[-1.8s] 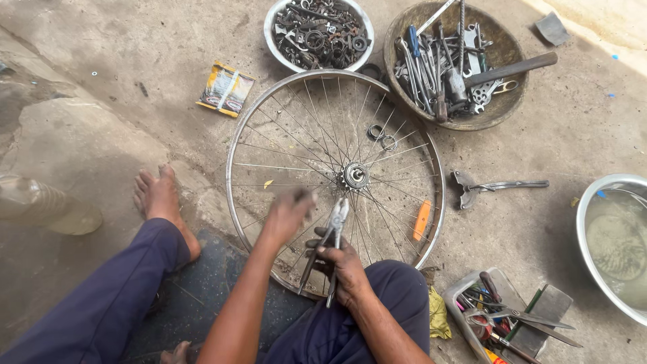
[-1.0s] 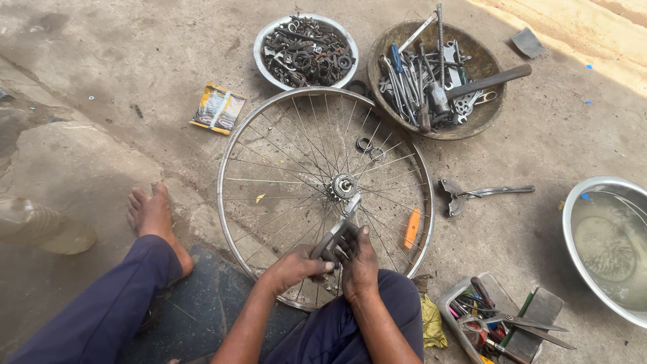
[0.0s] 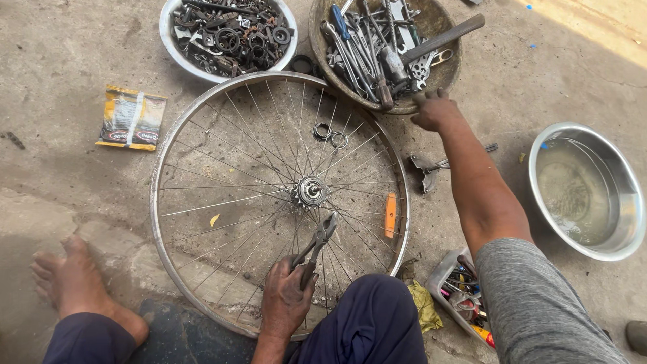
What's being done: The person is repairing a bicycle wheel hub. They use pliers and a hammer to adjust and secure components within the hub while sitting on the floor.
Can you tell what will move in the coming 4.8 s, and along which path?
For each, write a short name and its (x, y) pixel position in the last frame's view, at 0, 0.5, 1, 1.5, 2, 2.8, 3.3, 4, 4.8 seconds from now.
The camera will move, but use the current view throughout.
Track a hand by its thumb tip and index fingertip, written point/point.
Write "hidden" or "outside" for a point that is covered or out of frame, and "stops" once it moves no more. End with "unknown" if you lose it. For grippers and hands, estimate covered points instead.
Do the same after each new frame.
metal pliers: (316, 246) (319, 249) (320, 247) (322, 249) (325, 249) (324, 251) (325, 247) (318, 241) (304, 224)
hammer with wooden handle: (429, 47) (429, 47) (429, 47) (429, 47) hidden hidden (472, 101) (454, 208) (481, 247)
left hand: (316, 278)/(310, 268) (315, 281)/(308, 271) (316, 279)/(308, 268) (315, 277)/(310, 268) (317, 276)/(310, 269) (314, 278)/(309, 268) (315, 276)/(308, 269) (312, 272)/(305, 266) (312, 278)/(316, 246)
right hand: (418, 112)/(418, 89) (409, 63)/(409, 61) (377, 31)/(378, 39) (375, 28)/(375, 37) (375, 49)/(380, 51) (416, 63)/(419, 59) (415, 79)/(420, 78) (428, 186)/(437, 180) (373, 186)/(366, 171)

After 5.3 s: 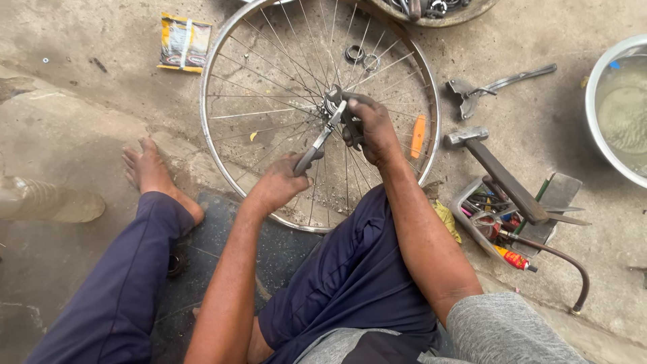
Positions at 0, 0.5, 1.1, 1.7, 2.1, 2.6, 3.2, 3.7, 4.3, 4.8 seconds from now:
metal pliers: (322, 136) (320, 143) (318, 122) (317, 127) (270, 138) (278, 138) (281, 115) (279, 106) (274, 101) (269, 106)
hammer with wooden handle: (495, 170) (495, 170) (495, 170) (495, 170) (495, 170) (495, 170) (495, 170) (504, 160) (450, 107) (307, 44)
flat open-ended spanner: (342, 105) (330, 112) (332, 102) (331, 112) (292, 115) (298, 116) (304, 96) (301, 86) (292, 89) (289, 92)
left hand: (308, 183)/(319, 153) (310, 176)/(303, 172) (305, 158)/(298, 153) (308, 162)/(292, 155) (274, 171)/(253, 163) (281, 169)/(259, 158) (283, 150)/(261, 137) (277, 140)/(257, 121) (253, 126)/(246, 122) (253, 126)/(245, 117)
right hand: (353, 103)/(343, 97) (347, 107)/(333, 108) (348, 114)/(340, 115) (355, 104)/(345, 111) (403, 135)/(408, 134) (386, 158)/(389, 166) (426, 170)/(431, 163) (459, 149)/(476, 136) (435, 80)/(436, 74) (292, 51)/(294, 43)

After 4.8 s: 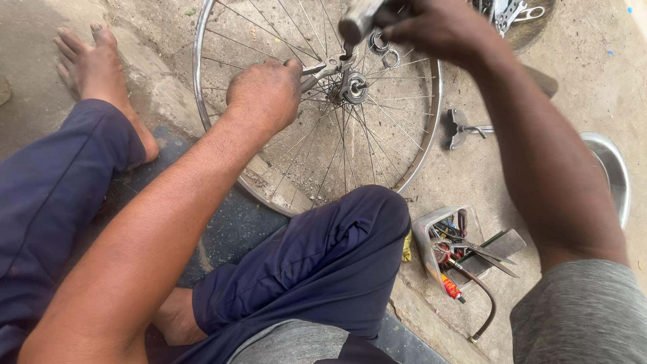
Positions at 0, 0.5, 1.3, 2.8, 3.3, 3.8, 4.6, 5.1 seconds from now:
metal pliers: (314, 74) (314, 77) (313, 83) (296, 129) (322, 81) (325, 67) (337, 64) (330, 65)
hammer with wooden handle: (435, 35) (444, 26) (425, 48) (420, 294) (418, 288) (419, 283) (487, 73) (499, 51)
spoked bicycle wheel: (336, 92) (336, 92) (336, 92) (346, 82) (347, 99) stops
flat open-ended spanner: (345, 69) (347, 69) (341, 76) (329, 129) (359, 75) stops
left hand: (288, 90)/(281, 74) (293, 92)/(280, 76) (301, 94)/(284, 86) (276, 158)/(268, 140) (294, 109)/(280, 95) (297, 99)/(286, 68) (302, 77)/(294, 50) (296, 74)/(291, 58)
right hand: (385, 29)/(385, 19) (385, 22)/(380, 8) (371, 34)/(370, 26) (449, 259)/(435, 246) (440, 249)/(432, 241) (435, 244)/(427, 231) (461, 26)/outside outside

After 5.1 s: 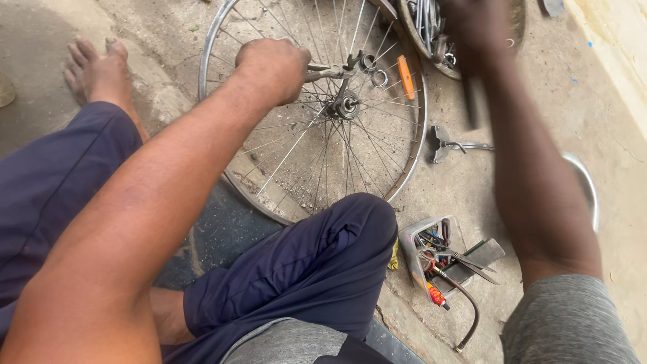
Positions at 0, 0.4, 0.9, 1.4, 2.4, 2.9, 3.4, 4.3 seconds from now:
metal pliers: (321, 72) (323, 77) (319, 80) (314, 86) (271, 95) (274, 103) (266, 132) (265, 75)
hammer with wooden handle: (465, 61) (420, 7) (435, 20) (427, 27) (404, 256) (400, 256) (418, 277) (405, 260)
spoked bicycle wheel: (332, 106) (332, 106) (332, 106) (332, 106) (332, 106) (332, 106) (323, 96) (318, 99)
flat open-ended spanner: (346, 79) (348, 80) (347, 80) (341, 76) (304, 86) (303, 101) (298, 133) (296, 67)
left hand: (291, 79)/(286, 65) (289, 86)/(288, 68) (290, 89)/(286, 70) (296, 95)/(284, 87) (258, 125)/(240, 103) (254, 128)/(242, 108) (259, 167)/(241, 164) (255, 110)/(239, 94)
right hand: outside/(440, 6) (413, 16)/outside (407, 13)/(411, 2) (383, 27)/(385, 12) (401, 230)/(400, 208) (395, 232)/(402, 204) (416, 250)/(424, 225) (397, 222)/(400, 206)

